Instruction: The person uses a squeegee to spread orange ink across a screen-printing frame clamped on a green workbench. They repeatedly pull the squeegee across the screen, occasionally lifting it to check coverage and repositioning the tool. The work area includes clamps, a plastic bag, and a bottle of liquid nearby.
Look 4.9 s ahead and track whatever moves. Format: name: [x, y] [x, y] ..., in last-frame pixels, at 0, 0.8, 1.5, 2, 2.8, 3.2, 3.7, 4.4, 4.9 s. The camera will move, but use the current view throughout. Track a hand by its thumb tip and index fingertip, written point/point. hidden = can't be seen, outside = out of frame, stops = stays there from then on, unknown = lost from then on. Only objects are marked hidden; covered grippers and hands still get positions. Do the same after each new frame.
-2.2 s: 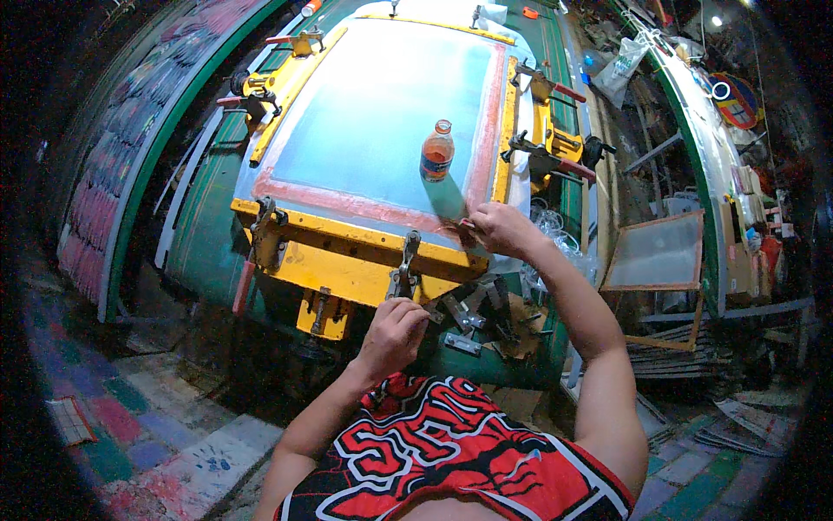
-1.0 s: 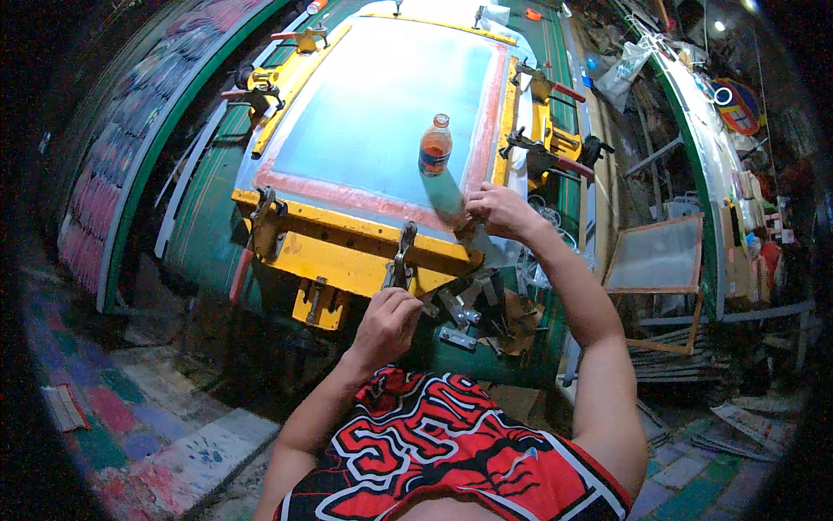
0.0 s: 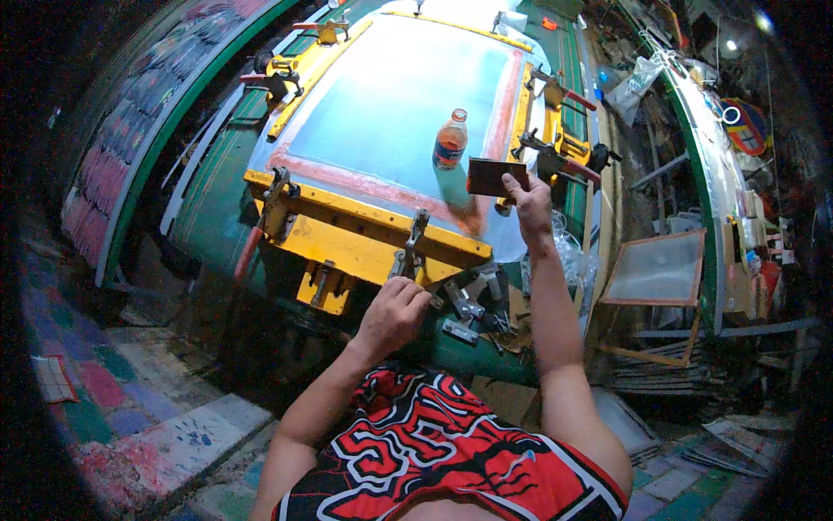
small flat brown squeegee: [495, 177] [327, 121] [310, 123] [314, 111] [317, 107] [297, 139] [319, 103] [301, 133] [324, 100]
left hand: [419, 312]/[426, 295] [294, 252]/[291, 240] [290, 259]/[295, 241] [289, 260]/[295, 244] [290, 263]/[295, 244] [295, 259]/[298, 242] [294, 255]/[298, 241] [293, 253]/[298, 241] [297, 261]/[301, 248]
right hand: [504, 175]/[501, 177] [342, 123]/[337, 112] [323, 118]/[313, 118] [318, 114]/[325, 114] [317, 108]/[326, 107] [302, 142]/[303, 138] [316, 105]/[327, 102] [301, 135]/[308, 133] [325, 100]/[330, 99]

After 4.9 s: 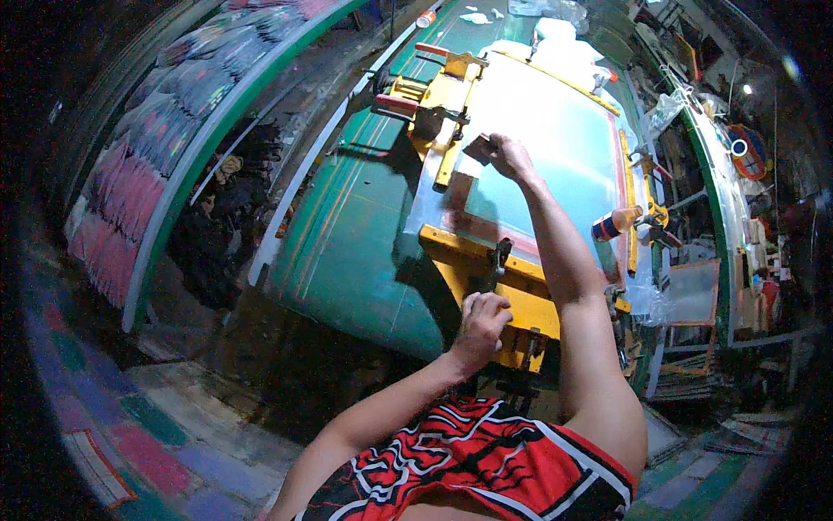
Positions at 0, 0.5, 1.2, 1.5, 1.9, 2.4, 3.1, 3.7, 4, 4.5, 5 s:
small flat brown squeegee: [479, 148] [477, 147] [472, 207] [457, 225] [469, 175] [472, 171] [469, 174] [469, 165] [458, 218] [467, 219] [470, 233]
left hand: [495, 329]/[506, 317] [448, 287]/[455, 275] [428, 275]/[435, 265] [427, 265]/[432, 258] [428, 266]/[433, 260] [424, 271]/[431, 264] [429, 270]/[436, 263] [429, 267]/[435, 259] [428, 265]/[433, 259] [455, 230]/[475, 245] [481, 243]/[493, 264]
right hand: [484, 150]/[485, 149] [483, 149]/[487, 147] [487, 209]/[483, 203] [472, 232]/[468, 225] [479, 182]/[476, 178] [478, 169]/[479, 170] [473, 178]/[482, 177] [472, 166]/[477, 170] [474, 227]/[471, 220] [464, 250]/[479, 227] [473, 276]/[484, 254]

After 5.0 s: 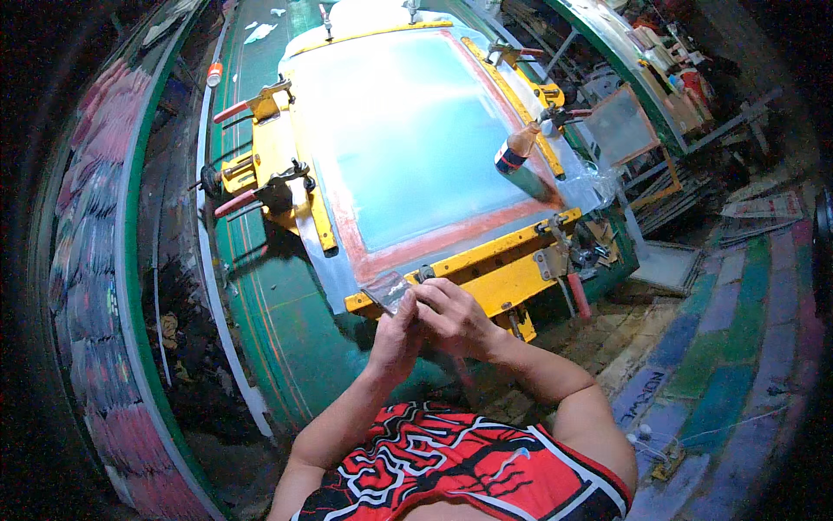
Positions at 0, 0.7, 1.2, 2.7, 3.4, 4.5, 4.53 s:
small flat brown squeegee: [387, 290] [561, 187] [558, 195] [452, 223] [376, 285] [319, 322] [317, 325]
plastic bottle of orange liquid: [515, 148] [515, 148] [515, 148] [515, 148] [515, 148] [403, 178] [395, 184]
left hand: [402, 295]/[427, 295] [445, 312]/[447, 306] [433, 309]/[434, 303] [416, 313]/[419, 309] [379, 295]/[387, 291] [323, 333]/[329, 325] [321, 334]/[327, 327]
right hand: [418, 324]/[413, 304] [564, 184]/[569, 182] [560, 191]/[568, 190] [460, 228]/[465, 224] [451, 203]/[455, 218] [396, 205]/[407, 166] [391, 212]/[402, 172]

